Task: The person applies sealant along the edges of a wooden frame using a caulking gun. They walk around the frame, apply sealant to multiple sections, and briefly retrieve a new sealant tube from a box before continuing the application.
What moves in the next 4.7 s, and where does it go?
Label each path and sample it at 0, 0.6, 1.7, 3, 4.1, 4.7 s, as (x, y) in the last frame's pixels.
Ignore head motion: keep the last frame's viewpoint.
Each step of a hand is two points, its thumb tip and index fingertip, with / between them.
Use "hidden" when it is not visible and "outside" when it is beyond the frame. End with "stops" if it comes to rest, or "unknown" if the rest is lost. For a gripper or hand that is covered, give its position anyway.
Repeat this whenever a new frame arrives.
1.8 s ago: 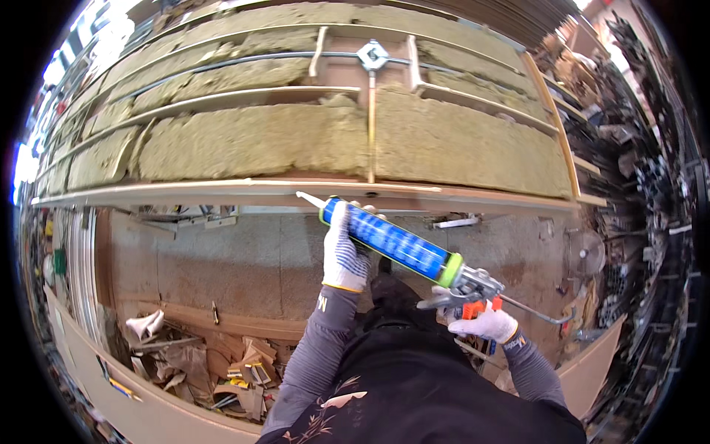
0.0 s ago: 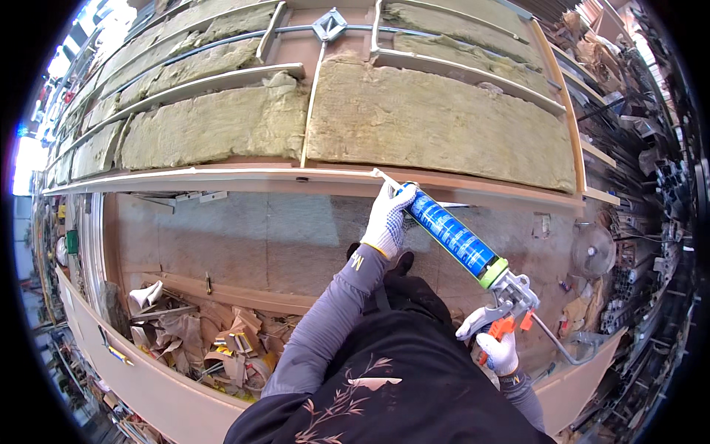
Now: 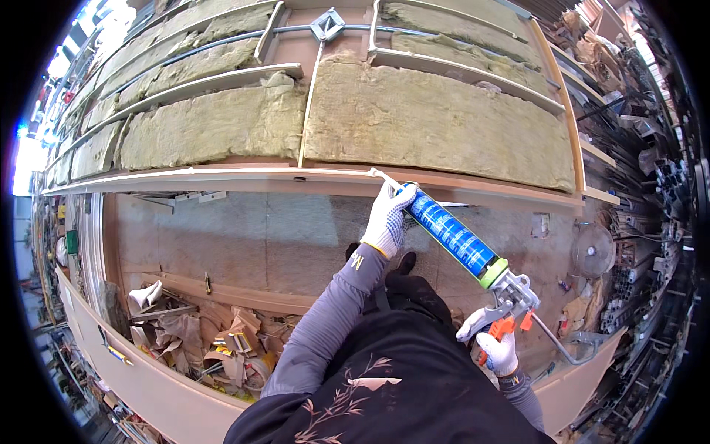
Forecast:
green caulking gun with orange handle and blue tube: (475, 256) (541, 253) (595, 253) (600, 251) (552, 242) (396, 311)
left hand: (414, 187)/(414, 182) (493, 194)/(490, 190) (571, 209)/(569, 207) (579, 211)/(575, 206) (496, 238)/(492, 230) (378, 397)/(370, 394)
right hand: (482, 339)/(473, 324) (544, 312)/(544, 310) (596, 292)/(596, 292) (611, 282)/(601, 287) (596, 266)/(583, 274) (430, 299)/(420, 297)

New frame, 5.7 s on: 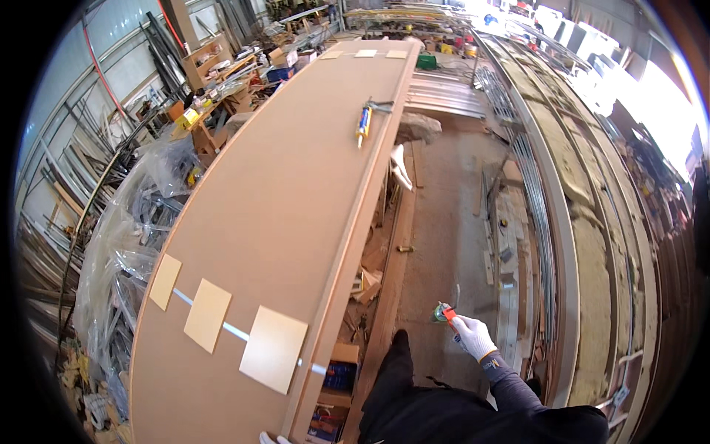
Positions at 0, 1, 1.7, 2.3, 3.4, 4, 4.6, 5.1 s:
green caulking gun with orange handle and blue tube: (445, 314) (409, 178) (407, 173) hidden (417, 137) stops
yellow caulking gun with black handle: (365, 120) (365, 120) (365, 120) (410, 115) (407, 207) (376, 174) hidden hidden
left hand: (277, 436)/(264, 433) (316, 182)/(307, 184) (346, 142)/(331, 149) (410, 141)/(399, 144) (359, 194)/(340, 185) (359, 191)/(340, 183) (358, 188)/(341, 181) (350, 193)/(336, 183)
right hand: (455, 319)/(453, 318) (413, 173)/(412, 178) (412, 173)/(413, 178) (430, 153)/(425, 156) (402, 229)/(405, 237) (471, 254)/(474, 258) (471, 250)/(473, 255) (495, 188)/(497, 186)

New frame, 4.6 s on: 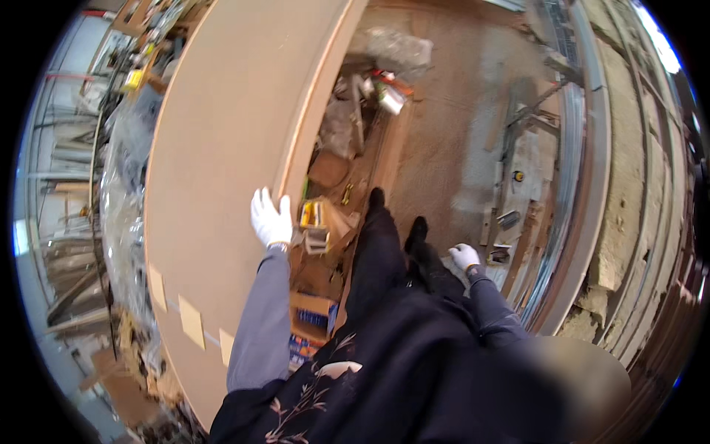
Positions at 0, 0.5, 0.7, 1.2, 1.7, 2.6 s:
right hand: (448, 250)/(451, 251) (496, 202)/(502, 194) (541, 199)/(552, 185) (547, 213)/(559, 195) (548, 213)/(559, 200) (550, 215)/(561, 205)

